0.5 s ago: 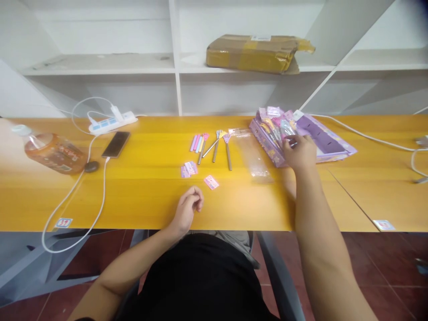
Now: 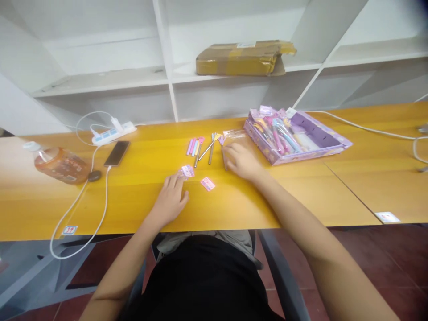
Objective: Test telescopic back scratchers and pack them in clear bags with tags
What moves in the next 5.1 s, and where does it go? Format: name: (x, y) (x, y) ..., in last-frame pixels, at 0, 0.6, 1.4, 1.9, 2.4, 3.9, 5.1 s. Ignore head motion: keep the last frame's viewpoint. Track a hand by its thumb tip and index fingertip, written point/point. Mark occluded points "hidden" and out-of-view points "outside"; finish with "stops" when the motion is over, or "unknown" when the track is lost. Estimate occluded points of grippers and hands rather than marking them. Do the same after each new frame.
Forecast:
purple telescopic back scratcher: (223, 152) (228, 153) (234, 157) (239, 152) (245, 147) (239, 137) (237, 146)
purple handle grip: (189, 147) (189, 147) (189, 146) (186, 147) (186, 142) (197, 152) (199, 153)
purple paper tag: (181, 175) (181, 181) (177, 184) stops
yellow telescopic back scratcher: (208, 148) (208, 148) (210, 151) (215, 147) (220, 142) (203, 167) (203, 167)
left hand: (187, 191)/(190, 178) (185, 190)/(185, 178) (186, 152)/(187, 149) (183, 151)/(184, 152) (182, 145)/(184, 151) (197, 154)/(202, 151) (195, 160)/(205, 151)
right hand: (229, 157)/(222, 150) (230, 160)/(233, 154) (232, 162)/(236, 165) unknown

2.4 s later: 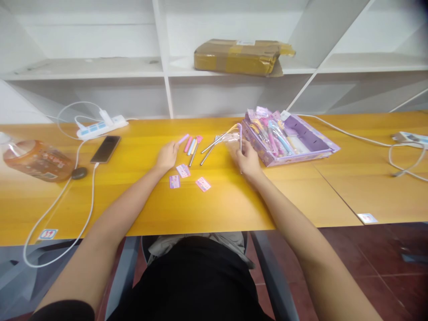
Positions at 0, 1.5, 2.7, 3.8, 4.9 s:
purple telescopic back scratcher: (241, 148) (236, 137) (234, 147) (230, 149) (227, 151)
purple handle grip: (181, 141) (193, 151) (195, 153) (194, 157) (192, 159)
yellow telescopic back scratcher: (216, 142) (198, 168) stops
left hand: (177, 143)/(179, 150) (192, 154)/(198, 151) (190, 160)/(201, 151) (197, 159)/(202, 153) (195, 161)/(200, 155)
right hand: (237, 149)/(236, 141) (245, 124)/(241, 136) (244, 135)/(232, 147) (240, 135)/(229, 148) (235, 138)/(222, 153)

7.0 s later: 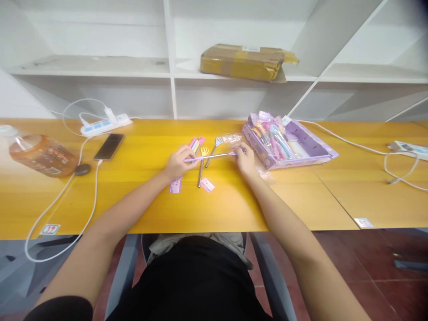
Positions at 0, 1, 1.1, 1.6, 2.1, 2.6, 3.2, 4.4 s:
purple telescopic back scratcher: (221, 155) (215, 159) (215, 160) (216, 150) (206, 218) (216, 219) (207, 229) (229, 219)
purple handle grip: (193, 160) (193, 162) (194, 163) (193, 153) (181, 217) (171, 220) (160, 224) (133, 210)
left hand: (199, 159)/(195, 159) (201, 161)/(194, 162) (201, 161)/(194, 162) (200, 152)/(192, 152) (185, 221)/(183, 224) (198, 221)/(199, 219) (190, 224)/(186, 229) (135, 207)/(138, 208)
right hand: (234, 146)/(234, 149) (225, 151)/(225, 155) (225, 151)/(225, 155) (227, 141)/(228, 145) (224, 223)/(221, 217) (227, 223)/(224, 214) (220, 232)/(216, 229) (317, 231)/(312, 230)

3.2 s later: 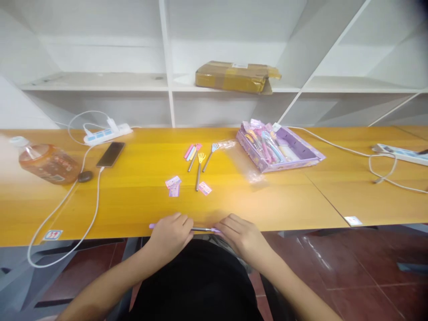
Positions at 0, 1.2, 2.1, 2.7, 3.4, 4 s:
purple telescopic back scratcher: (206, 230) (227, 221) (232, 224) (223, 225) (210, 210) (205, 217)
purple handle grip: (160, 226) (134, 215) (141, 219) (152, 224) (178, 211) hidden
left hand: (190, 226)/(186, 232) (136, 211)/(140, 213) (144, 214)/(141, 220) (153, 216)/(147, 224) (178, 207)/(176, 211) (186, 211)/(183, 216)
right hand: (218, 232)/(214, 230) (310, 229)/(306, 230) (318, 229)/(318, 231) (289, 228)/(287, 230) (238, 210)/(234, 212) (221, 217)/(216, 216)

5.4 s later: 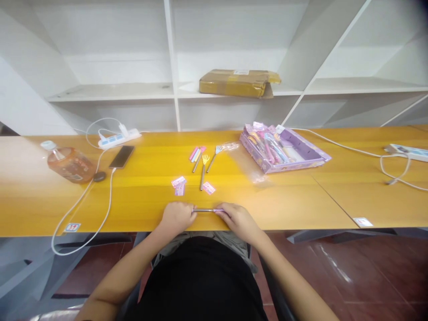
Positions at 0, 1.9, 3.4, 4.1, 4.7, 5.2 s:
purple telescopic back scratcher: (208, 210) (230, 218) (209, 210) (206, 207) stops
right hand: (217, 212)/(215, 213) (317, 214)/(321, 221) (224, 202)/(222, 207) (221, 202)/(219, 206) (219, 202)/(217, 206) (223, 199)/(218, 205)

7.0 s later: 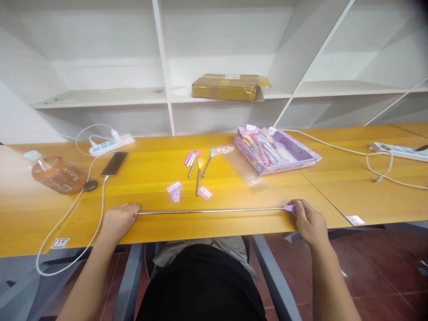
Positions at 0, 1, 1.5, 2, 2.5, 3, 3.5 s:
purple telescopic back scratcher: (215, 210) (218, 212) (217, 209) (216, 206) (199, 210) stops
purple handle grip: (135, 214) (146, 217) hidden hidden hidden (164, 220) (162, 217)
left hand: (133, 209)/(135, 214) (144, 214)/(145, 219) (176, 211)/(176, 216) (179, 213)/(179, 218) stops
right hand: (295, 201)/(289, 206) (289, 195)/(288, 210) (250, 197)/(251, 204) (244, 192)/(245, 199) (209, 204)/(210, 208) (209, 204)/(210, 208) (209, 207)/(206, 207)

